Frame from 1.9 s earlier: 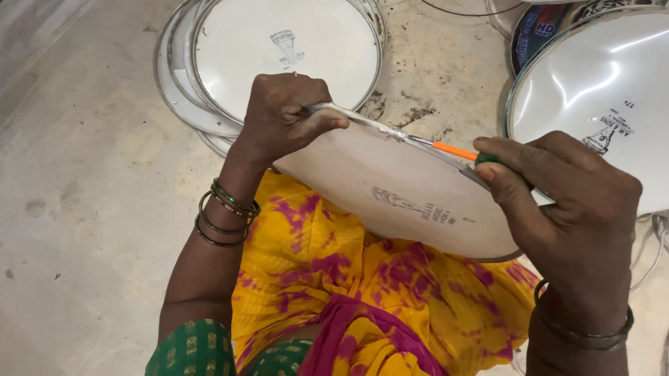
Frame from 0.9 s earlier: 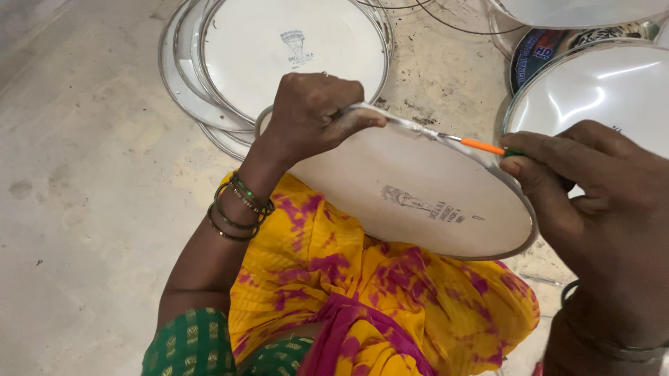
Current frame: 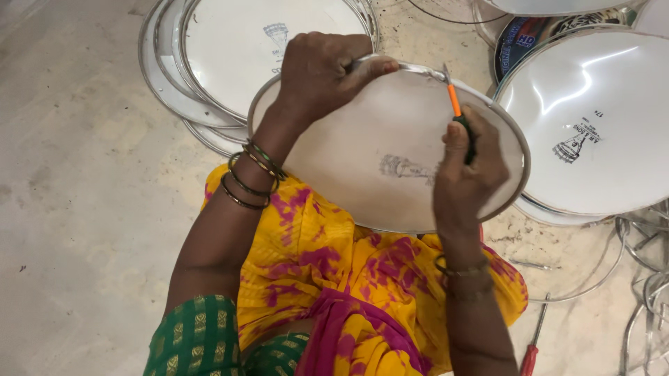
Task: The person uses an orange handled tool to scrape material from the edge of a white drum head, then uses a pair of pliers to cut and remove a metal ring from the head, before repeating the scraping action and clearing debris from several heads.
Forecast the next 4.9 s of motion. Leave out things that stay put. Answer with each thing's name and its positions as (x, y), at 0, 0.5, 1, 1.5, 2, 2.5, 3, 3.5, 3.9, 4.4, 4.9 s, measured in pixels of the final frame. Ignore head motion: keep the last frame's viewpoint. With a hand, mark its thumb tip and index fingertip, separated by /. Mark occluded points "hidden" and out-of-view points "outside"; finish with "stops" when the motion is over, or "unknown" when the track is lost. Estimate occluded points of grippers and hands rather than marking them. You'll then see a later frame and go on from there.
white drum head with metal rim: (389, 146) (382, 135) (380, 130) (384, 137) (383, 139) (443, 135) (373, 156) (370, 151) (371, 143) (374, 143) (377, 138)
orange and green screwdriver: (457, 113) (462, 99) (451, 93) (450, 104) (449, 103) (438, 97) (361, 121) (325, 124) (329, 128) (327, 129) (320, 124)
left hand: (397, 65)/(348, 74) (396, 37)/(349, 56) (393, 35)/(346, 59) (399, 43)/(355, 67) (401, 45)/(356, 69) (401, 90)/(378, 104) (309, 133)/(301, 139) (307, 143)/(301, 121) (309, 141)/(302, 119) stops
right hand: (454, 123)/(461, 110) (455, 113)/(466, 92) (445, 101)/(455, 85) (445, 111)/(454, 98) (442, 108)/(452, 94) (434, 97)/(443, 81) (356, 123)/(358, 119) (324, 124)/(327, 119) (328, 130)/(330, 122) (328, 131)/(328, 122) (321, 130)/(323, 120)

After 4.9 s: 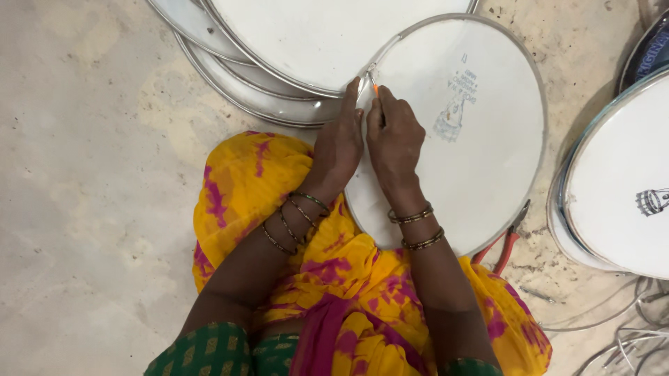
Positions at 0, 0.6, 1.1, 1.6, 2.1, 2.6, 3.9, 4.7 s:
white drum head with metal rim: (445, 136) (477, 138) (480, 140) (479, 140) (477, 141) (482, 140) (449, 120) (636, 283)
orange and green screwdriver: (376, 95) (369, 88) (369, 85) (377, 85) (372, 85) (373, 81) (387, 77) (658, 267)
left hand: (360, 114)/(351, 80) (356, 112)/(347, 78) (354, 111)/(344, 81) (355, 101)/(349, 73) (355, 102)/(349, 74) (354, 111)/(345, 82) (362, 109)/(353, 72) (611, 217)/(623, 198)
right hand: (377, 104)/(382, 89) (368, 98)/(371, 83) (374, 86)/(368, 85) (375, 89)/(376, 80) (372, 88)/(375, 77) (376, 82)/(370, 80) (387, 81)/(383, 76) (642, 267)/outside

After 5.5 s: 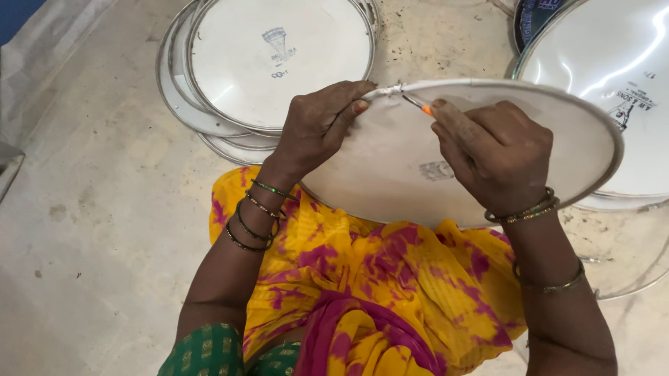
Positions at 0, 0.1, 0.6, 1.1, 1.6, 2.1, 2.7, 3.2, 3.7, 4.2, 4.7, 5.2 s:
white drum head with metal rim: (450, 155) (443, 164) (424, 196) (433, 201) (436, 201) (425, 193) (419, 171) (399, 151) (408, 180) (408, 202) (397, 195) (357, 152)
orange and green screwdriver: (431, 113) (430, 126) (480, 178) (470, 170) (469, 166) (460, 164) (436, 148) (414, 113) (450, 127) (425, 161) (400, 158) (394, 103)
left hand: (365, 101)/(374, 86) (363, 109)/(372, 93) (366, 157)/(378, 140) (368, 168)/(378, 148) (369, 172)/(379, 149) (370, 161)/(380, 147) (362, 131)/(372, 112) (356, 96)/(363, 79) (366, 135)/(379, 120) (344, 178)/(356, 159) (327, 171)/(342, 163) (326, 104)/(334, 85)
right hand: (436, 125)/(436, 100) (434, 138)/(435, 114) (485, 189)/(481, 162) (476, 182)/(476, 160) (472, 178)/(471, 163) (464, 172)/(464, 153) (439, 151)/(444, 141) (411, 115)/(416, 105) (460, 139)/(449, 119) (436, 161)/(421, 171) (404, 150)/(408, 172) (382, 105)/(403, 101)

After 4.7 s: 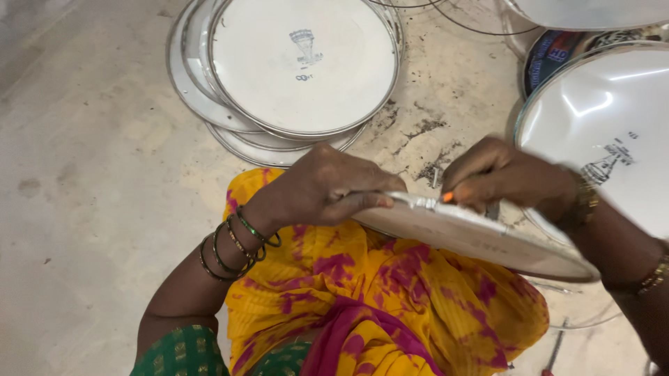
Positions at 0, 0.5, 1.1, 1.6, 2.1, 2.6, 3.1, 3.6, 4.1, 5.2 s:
white drum head with metal rim: (460, 236) (423, 188) (419, 175) (423, 182) (433, 217) (438, 229) (434, 211) (412, 169) (450, 146) hidden
orange and green screwdriver: (450, 197) (471, 150) (437, 141) (427, 148) (473, 181) (437, 204) (446, 177) (430, 130) (393, 132) (456, 219)
left hand: (391, 202)/(404, 195) (400, 138)/(410, 121) (389, 121)/(398, 110) (392, 119)/(399, 103) (397, 185)/(404, 167) (384, 211)/(388, 197) (383, 183)/(387, 172) (385, 124)/(379, 120) (364, 123)/(364, 124) unknown
right hand: (459, 191)/(452, 210) (460, 150)/(479, 150) (439, 142)/(449, 145) (416, 149)/(432, 144) (470, 201)/(483, 187) (440, 199)/(445, 214) (458, 177)/(473, 176) (422, 130)/(449, 138) (385, 132)/(400, 136) (445, 228)/(446, 209)

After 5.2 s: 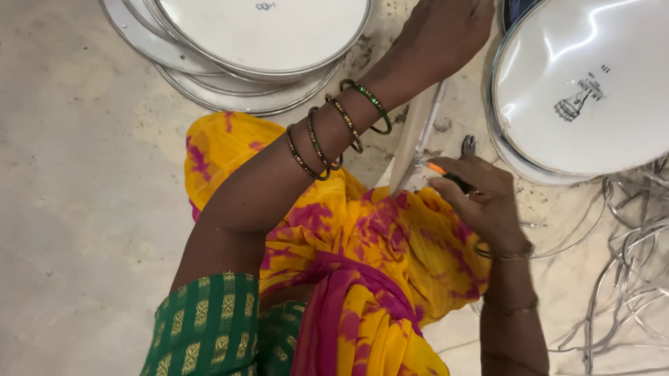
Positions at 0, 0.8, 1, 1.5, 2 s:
orange and green screwdriver: (444, 173) (481, 138) (521, 133) (482, 140) (490, 141)
right hand: (432, 183)/(434, 163) (512, 112)/(526, 95) (544, 112)/(575, 87) (518, 118)/(552, 90) (526, 131)/(534, 123)

